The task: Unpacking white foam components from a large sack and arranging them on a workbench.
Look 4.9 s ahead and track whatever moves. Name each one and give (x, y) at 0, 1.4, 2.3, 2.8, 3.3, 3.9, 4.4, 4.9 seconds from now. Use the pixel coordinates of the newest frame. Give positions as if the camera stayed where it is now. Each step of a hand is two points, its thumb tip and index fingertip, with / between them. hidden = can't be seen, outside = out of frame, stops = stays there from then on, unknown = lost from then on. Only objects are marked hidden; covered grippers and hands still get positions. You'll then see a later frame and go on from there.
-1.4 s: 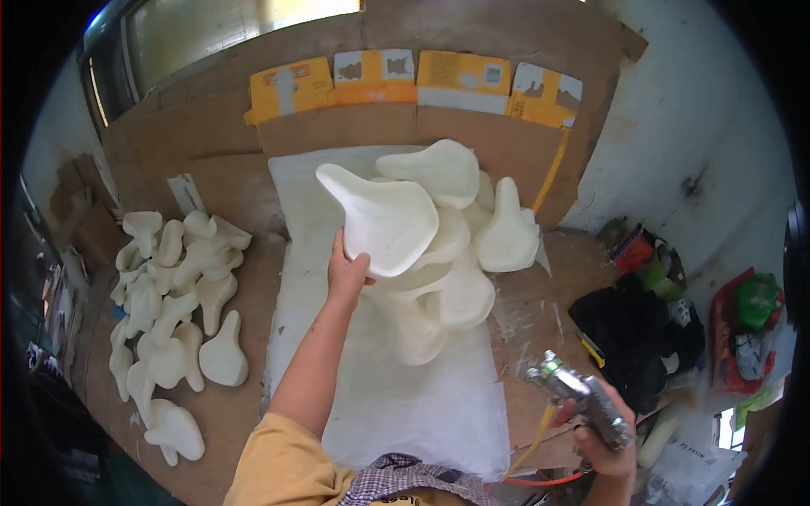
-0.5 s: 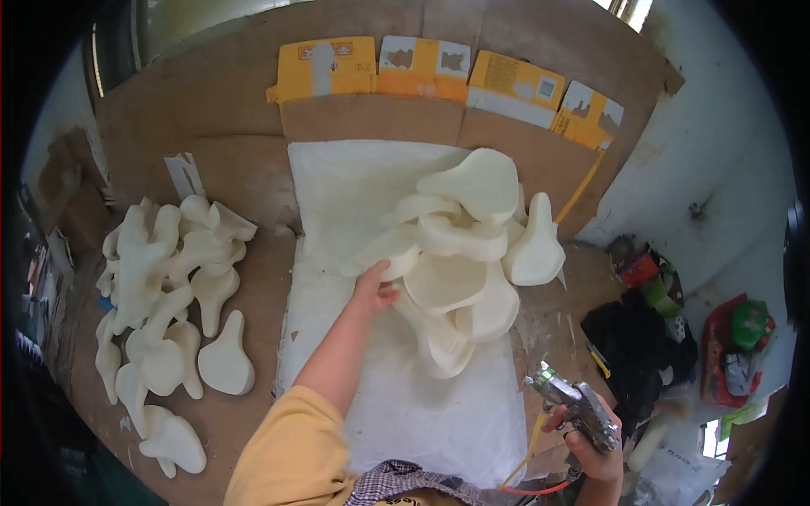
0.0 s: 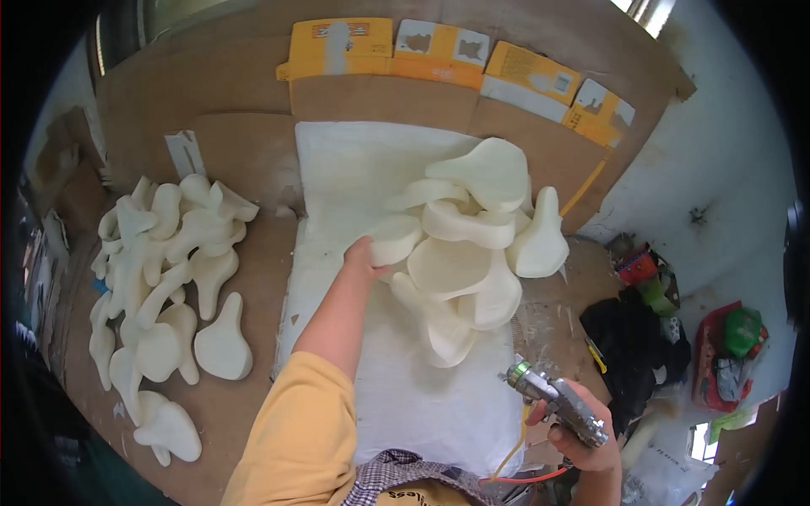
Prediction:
metal spray gun: (557, 400) (575, 440) (572, 407) (613, 391) (618, 418) (591, 418) (594, 408) (602, 426)
white foam saddle: (392, 238) (308, 268) stops
white foam saddle: (438, 326) (438, 323) (227, 260) (213, 250) stops
white foam saddle: (466, 225) (466, 225) (466, 225) (466, 225) (461, 283) (348, 132) (253, 190) (253, 190)
white foam saddle: hidden hidden (464, 265) (464, 265) (464, 265) (464, 265) (448, 283) (375, 215)
left hand: (371, 234)/(367, 240) (436, 343)/(422, 334) (260, 288)/(266, 292) (433, 248)/(426, 232) (438, 268)/(436, 258) (328, 213)/(326, 207) (397, 278)/(393, 268) (331, 293)/(328, 287)
right hand: (545, 436)/(551, 384) (563, 464)/(570, 426) (563, 436)/(567, 395) (605, 418)/(607, 381) (609, 432)/(608, 413) (583, 438)/(584, 403) (582, 428)/(584, 397) (594, 448)/(596, 414)

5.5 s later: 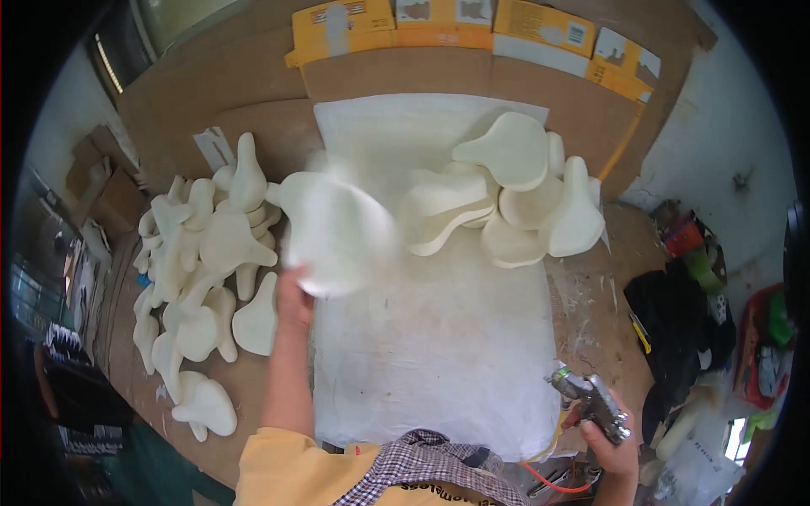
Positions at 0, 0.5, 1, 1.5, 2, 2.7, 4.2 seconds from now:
metal spray gun: (592, 400) (521, 339) (530, 350) (562, 414) (589, 365) (570, 365) (599, 346)
white foam saddle: (335, 234) (298, 206) (326, 230) (411, 274) (250, 202) hidden hidden
white foam saddle: (443, 192) (443, 192) (443, 192) (443, 192) (443, 192) (372, 163) hidden
white foam saddle: (437, 231) (437, 231) (437, 231) (437, 231) (437, 231) (437, 231) (404, 226)
left hand: (306, 264)/(312, 257) (300, 260)/(278, 247) (301, 233)/(298, 239) (389, 289)/(383, 279) (309, 248)/(317, 241) (335, 178)/(328, 160) (368, 237)/(354, 233)
right hand: (582, 427)/(587, 385) (515, 360)/(516, 329) (524, 379)/(524, 336) (548, 442)/(557, 400) (575, 392)/(583, 349) (560, 395)/(566, 352) (588, 374)/(594, 332)

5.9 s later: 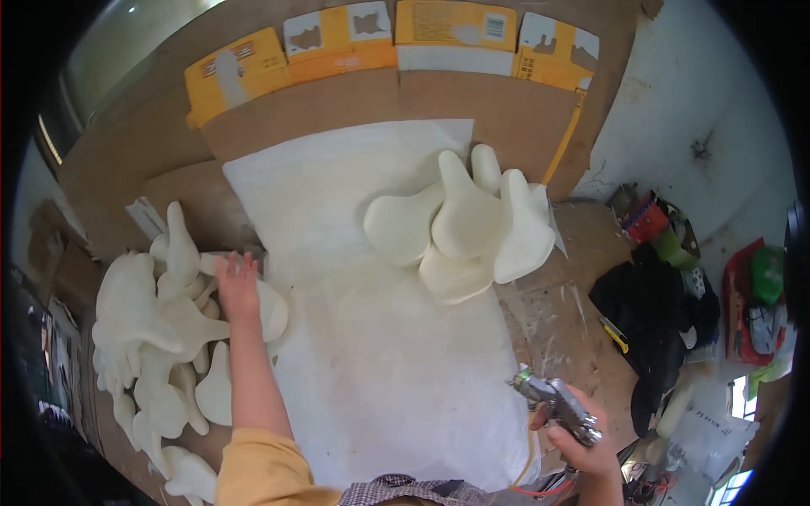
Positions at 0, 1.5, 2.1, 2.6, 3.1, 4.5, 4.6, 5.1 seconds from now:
metal spray gun: (557, 404) (664, 440) (682, 377) (684, 327) (646, 351) (658, 354) (657, 356) (666, 307)
white foam saddle: (466, 215) (466, 215) (466, 215) (466, 215) (476, 231) hidden hidden hidden
white foam saddle: (402, 225) (151, 347) hidden hidden hidden hidden hidden hidden
white foam saddle: (523, 235) (523, 235) (513, 237) (276, 237) hidden hidden hidden hidden
white foam saddle: hidden (538, 214) (538, 214) (538, 214) (538, 214) (526, 233) (507, 233) (411, 221)
left hand: (220, 263)/(226, 253) (218, 336)/(219, 336) (480, 254)/(455, 236) (265, 283)/(266, 278) (430, 224)/(423, 217) (467, 240)/(462, 213) (446, 250)/(441, 221) (371, 267)/(357, 246)
right hand: (547, 433)/(552, 388) (655, 466)/(664, 421) (680, 398)/(675, 365) (682, 351)/(678, 311) (645, 372)/(639, 340) (662, 369)/(651, 347) (659, 374)/(650, 348) (667, 325)/(660, 296)

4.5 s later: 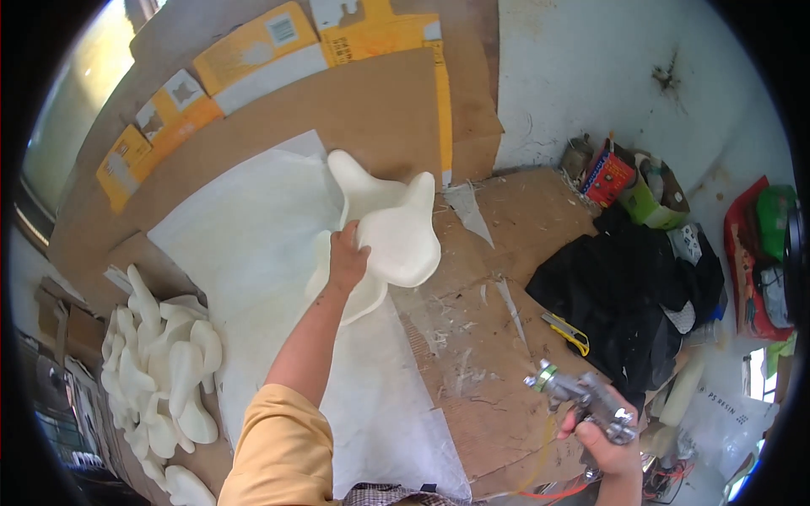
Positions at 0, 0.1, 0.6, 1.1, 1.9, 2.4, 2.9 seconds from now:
metal spray gun: (586, 398) (577, 407) (571, 344) (543, 362) (498, 388) (439, 411) (379, 426)
white foam saddle: (359, 293) (359, 293) (359, 293) (359, 293) (344, 282) (160, 316) (176, 376)
white foam saddle: (400, 238) (370, 245) (265, 257) (392, 215) hidden hidden hidden
left hand: (365, 250)/(354, 222) (340, 266)/(328, 238) (263, 299)/(254, 281) (370, 220)/(363, 199) (331, 301)/(323, 296) (180, 343)/(179, 335) (218, 373)/(210, 366)
right hand: (582, 429)/(582, 382) (570, 439)/(572, 389) (559, 384)/(568, 321) (530, 388)/(538, 350) (484, 423)/(490, 368) (431, 438)/(432, 387) (374, 451)/(374, 413)

